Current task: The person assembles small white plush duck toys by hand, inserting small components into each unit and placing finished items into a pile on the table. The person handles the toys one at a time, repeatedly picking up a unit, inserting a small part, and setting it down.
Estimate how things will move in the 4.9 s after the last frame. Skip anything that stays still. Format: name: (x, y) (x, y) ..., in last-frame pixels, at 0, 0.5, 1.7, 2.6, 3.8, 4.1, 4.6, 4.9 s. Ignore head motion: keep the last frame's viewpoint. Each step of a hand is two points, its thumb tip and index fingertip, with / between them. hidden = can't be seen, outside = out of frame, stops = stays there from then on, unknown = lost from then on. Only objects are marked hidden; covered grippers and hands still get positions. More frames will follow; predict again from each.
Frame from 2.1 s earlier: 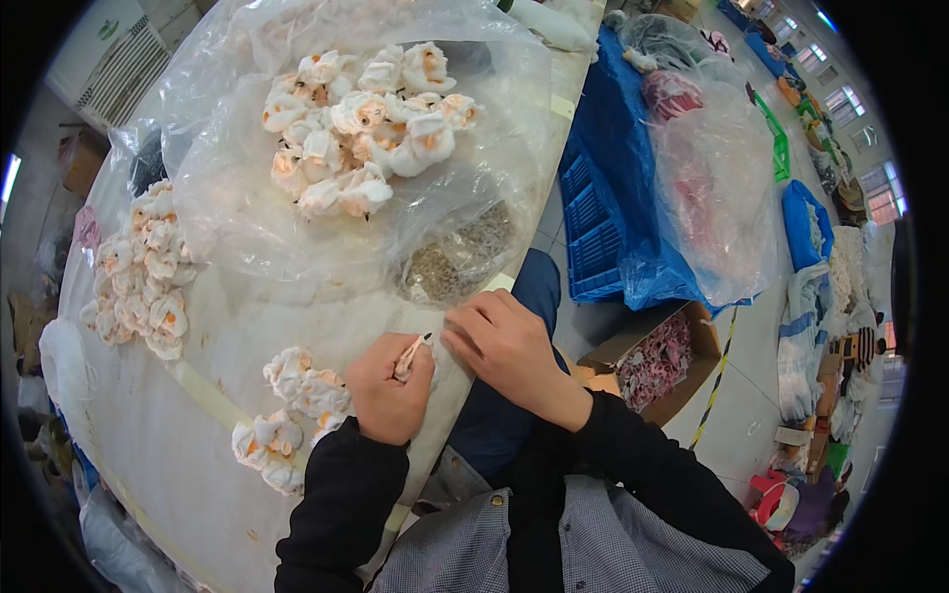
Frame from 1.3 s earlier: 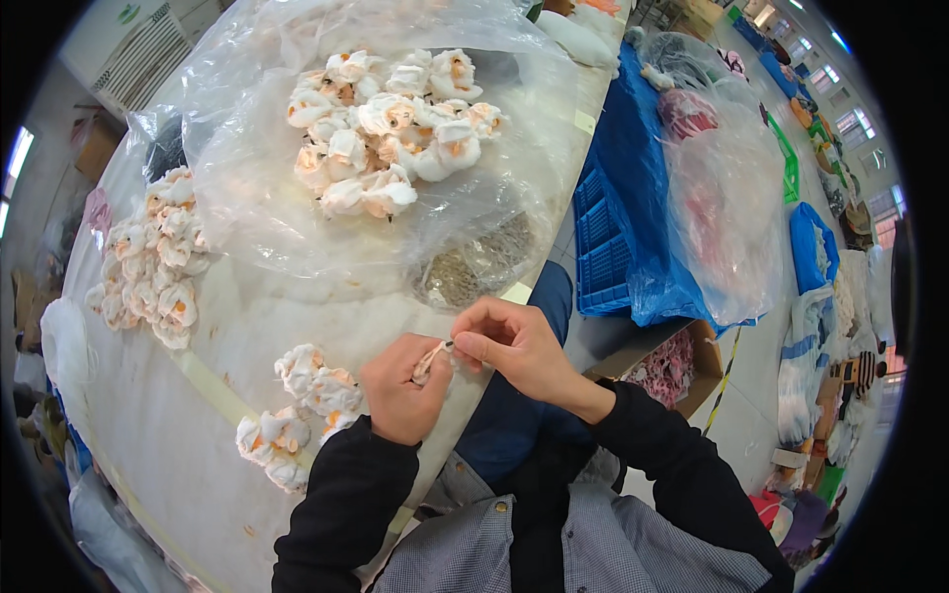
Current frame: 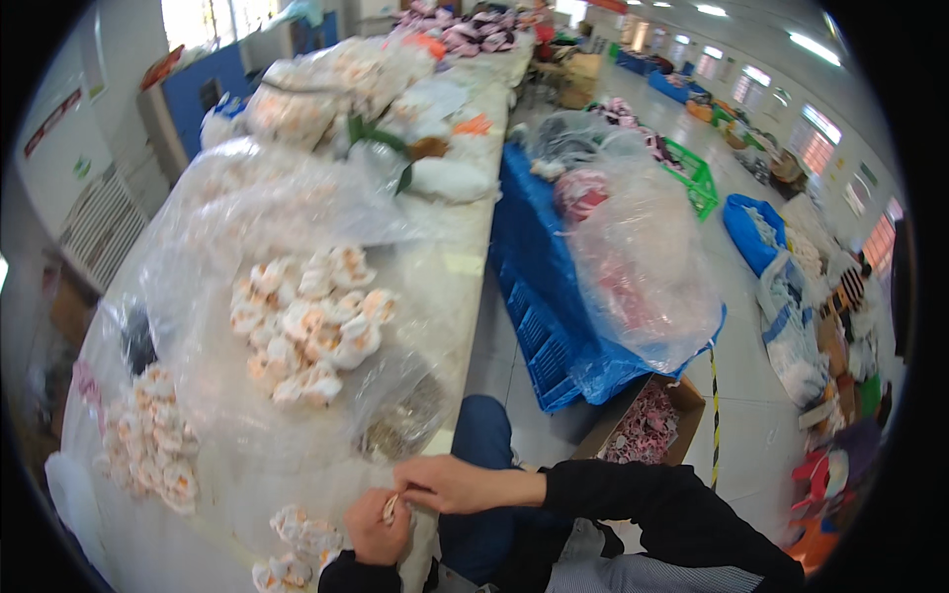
small white plush duck toy: (289, 525) hidden hidden (278, 525) (399, 489) (401, 487) (402, 504) (400, 510)
left hand: (399, 503)/(396, 497) (371, 490)/(368, 494) unknown
right hand: (403, 500)/(406, 491) (368, 493)/(370, 483) (373, 454)/(379, 456) (446, 447)/(448, 458) (420, 474)/(419, 471) (423, 481)/(425, 472) (424, 490)/(424, 483) (419, 493)/(423, 492)

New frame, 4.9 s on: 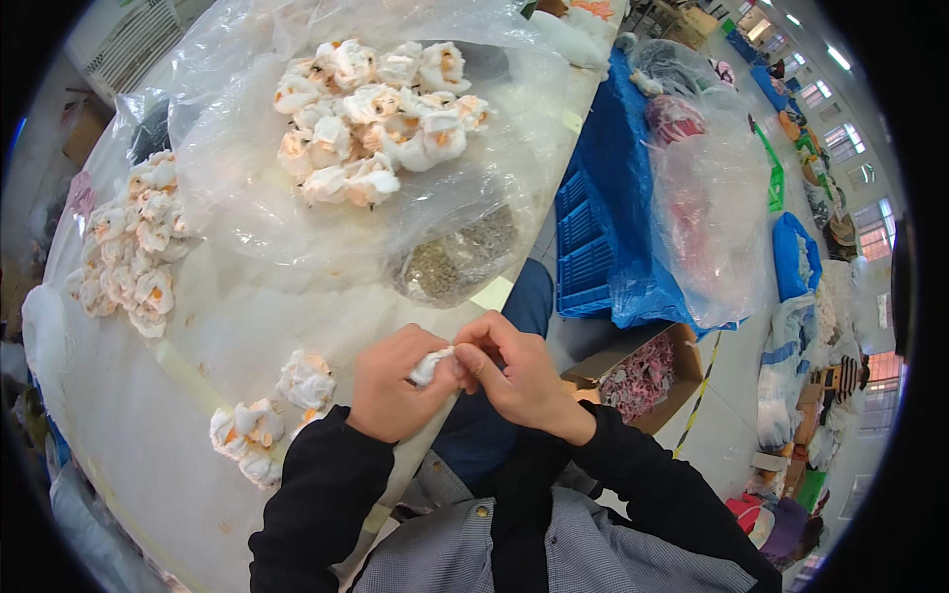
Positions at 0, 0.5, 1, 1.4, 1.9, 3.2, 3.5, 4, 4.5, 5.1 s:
small white plush duck toy: (432, 365) (417, 355) (412, 347) (407, 343) (414, 352) hidden hidden hidden hidden (426, 372)
left hand: (456, 359)/(452, 352) (432, 345)/(428, 346) (419, 334)/(418, 336) (418, 331)/(418, 331) (423, 340)/(423, 338) (420, 340)/(418, 348) (428, 348)/(421, 352) (436, 354)/(426, 348) (444, 364)/(428, 347) (437, 361)/(444, 347)
right hand: (460, 349)/(462, 349) (455, 304)/(458, 298) (435, 273)/(436, 263) (432, 270)/(435, 263) (438, 325)/(435, 321) (409, 341)/(418, 333) (414, 347)/(423, 339) (416, 342)/(431, 338) (417, 341)/(430, 336) (455, 355)/(455, 350)

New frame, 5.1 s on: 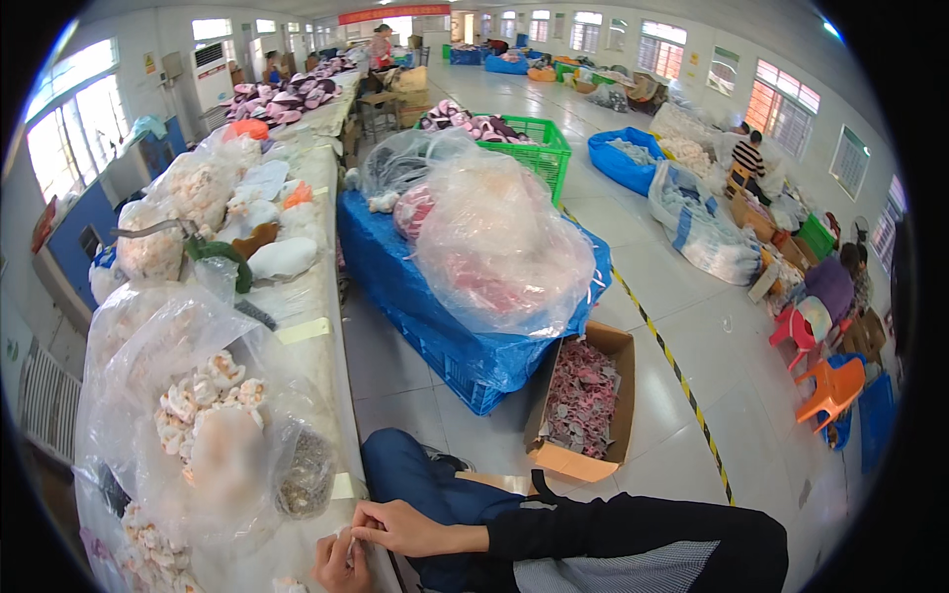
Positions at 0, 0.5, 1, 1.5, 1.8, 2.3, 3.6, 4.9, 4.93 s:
small white plush duck toy: (351, 551) (351, 555) (330, 519) (323, 520) (326, 524) (328, 525) (320, 524) (336, 546) (337, 546)
left hand: (355, 541)/(352, 531) (355, 540)/(349, 532) (333, 538)/(323, 526) (328, 534)/(315, 527) (331, 536)/(319, 527) (327, 537)/(324, 530) (330, 535)/(326, 522) (335, 539)/(334, 534) (334, 539)/(334, 534)
right hand: (353, 533)/(359, 529) (353, 532)/(356, 526) (360, 523)/(362, 523) (340, 519)/(332, 505) (332, 521)/(324, 507) (334, 520)/(327, 512) (342, 534)/(337, 526) (326, 509)/(327, 504) (323, 505)/(323, 500)

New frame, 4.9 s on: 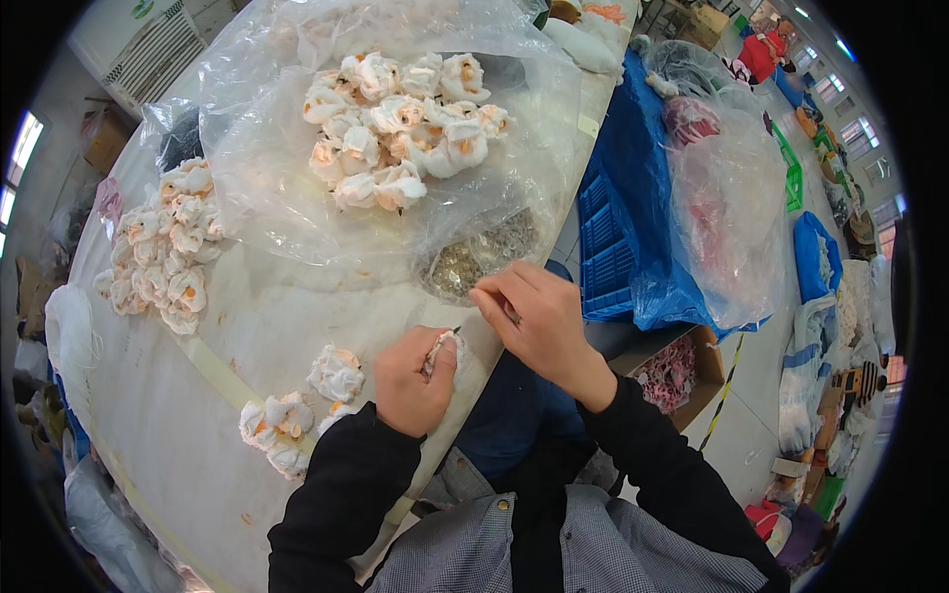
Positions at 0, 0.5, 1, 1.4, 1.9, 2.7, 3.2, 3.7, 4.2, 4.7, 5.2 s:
small white plush duck toy: (443, 353) (438, 344) (435, 343) (439, 346) (422, 355) (420, 354) (420, 352) (432, 349) (389, 257) (372, 149) (372, 149)
left hand: (449, 343)/(452, 337) (430, 334)/(443, 336) (443, 338)/(449, 328) (445, 341)/(451, 331) (440, 341)/(442, 336) (443, 342)/(445, 341) (448, 343)/(446, 346) (445, 334)/(451, 323) (420, 292)/(386, 234) (218, 262)/(191, 213) (222, 375)/(166, 323)
right hand: (478, 299)/(484, 294) (468, 273)/(474, 271) (463, 329)/(459, 321) (463, 328)/(460, 321) (452, 335)/(459, 323) (457, 345)/(465, 336) (456, 347)/(463, 338) (495, 359)/(488, 349) (492, 355)/(484, 347) (491, 355)/(484, 345) (440, 379)/(437, 370)

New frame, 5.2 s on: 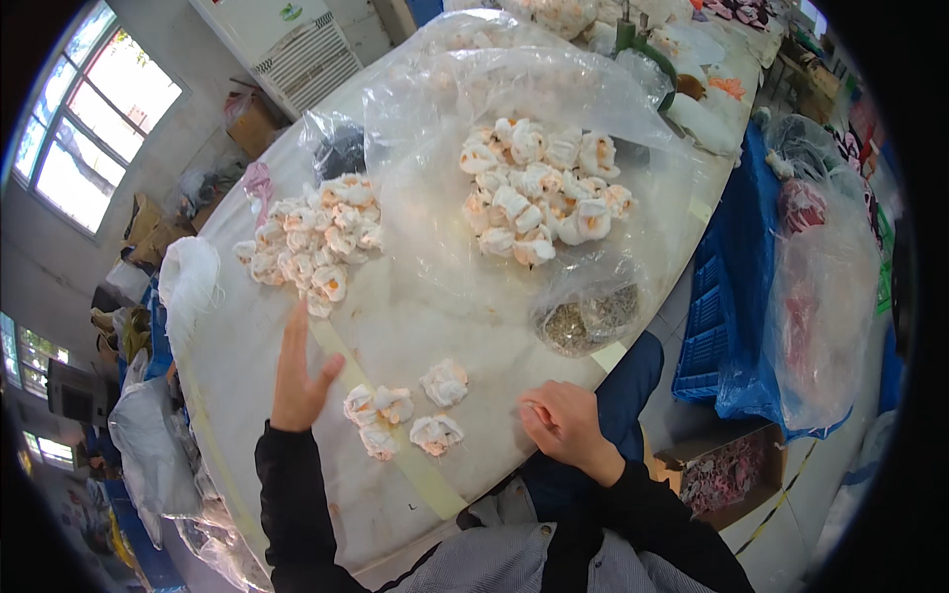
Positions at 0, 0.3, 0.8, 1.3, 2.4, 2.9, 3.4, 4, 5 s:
small white plush duck toy: (443, 382) (443, 383) (540, 370) (553, 365) (534, 386) (532, 382) (534, 380) (537, 384) (544, 355)
left hand: (344, 357)/(305, 304) (464, 448)/(436, 384) (538, 395)/(542, 355) (553, 384)/(559, 342) (545, 385)/(542, 381) (540, 374)/(539, 373) (543, 374)/(543, 371) (547, 381)/(547, 375) (544, 377)/(545, 353)
right hand: (525, 410)/(525, 402) (454, 393)/(464, 378) (552, 388)/(556, 374) (572, 386)/(581, 369) (572, 368)/(578, 362) (567, 333)/(571, 328) (556, 360)/(554, 362) (558, 377)/(562, 371) (566, 377)/(569, 364)

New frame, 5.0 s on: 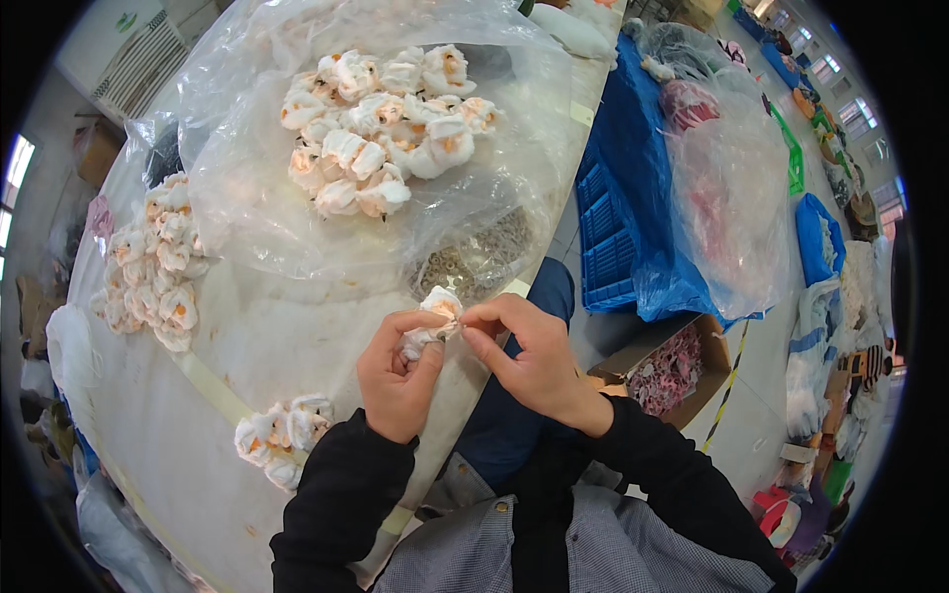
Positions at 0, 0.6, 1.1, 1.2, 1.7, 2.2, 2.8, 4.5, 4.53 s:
left hand: (443, 345)/(434, 317) (439, 338)/(423, 315) (424, 320)/(412, 292) (428, 315)/(418, 287) (420, 325)/(419, 296) (421, 321)/(432, 312) (437, 354)/(445, 325) (378, 319)/(376, 307) (377, 316)/(375, 304)
right hand: (469, 338)/(468, 321) (464, 339)/(465, 319) (450, 336)/(445, 301) (455, 331)/(450, 303) (448, 340)/(447, 319) (449, 334)/(446, 318) (457, 352)/(460, 330) (399, 327)/(413, 322) (396, 313)/(411, 309)

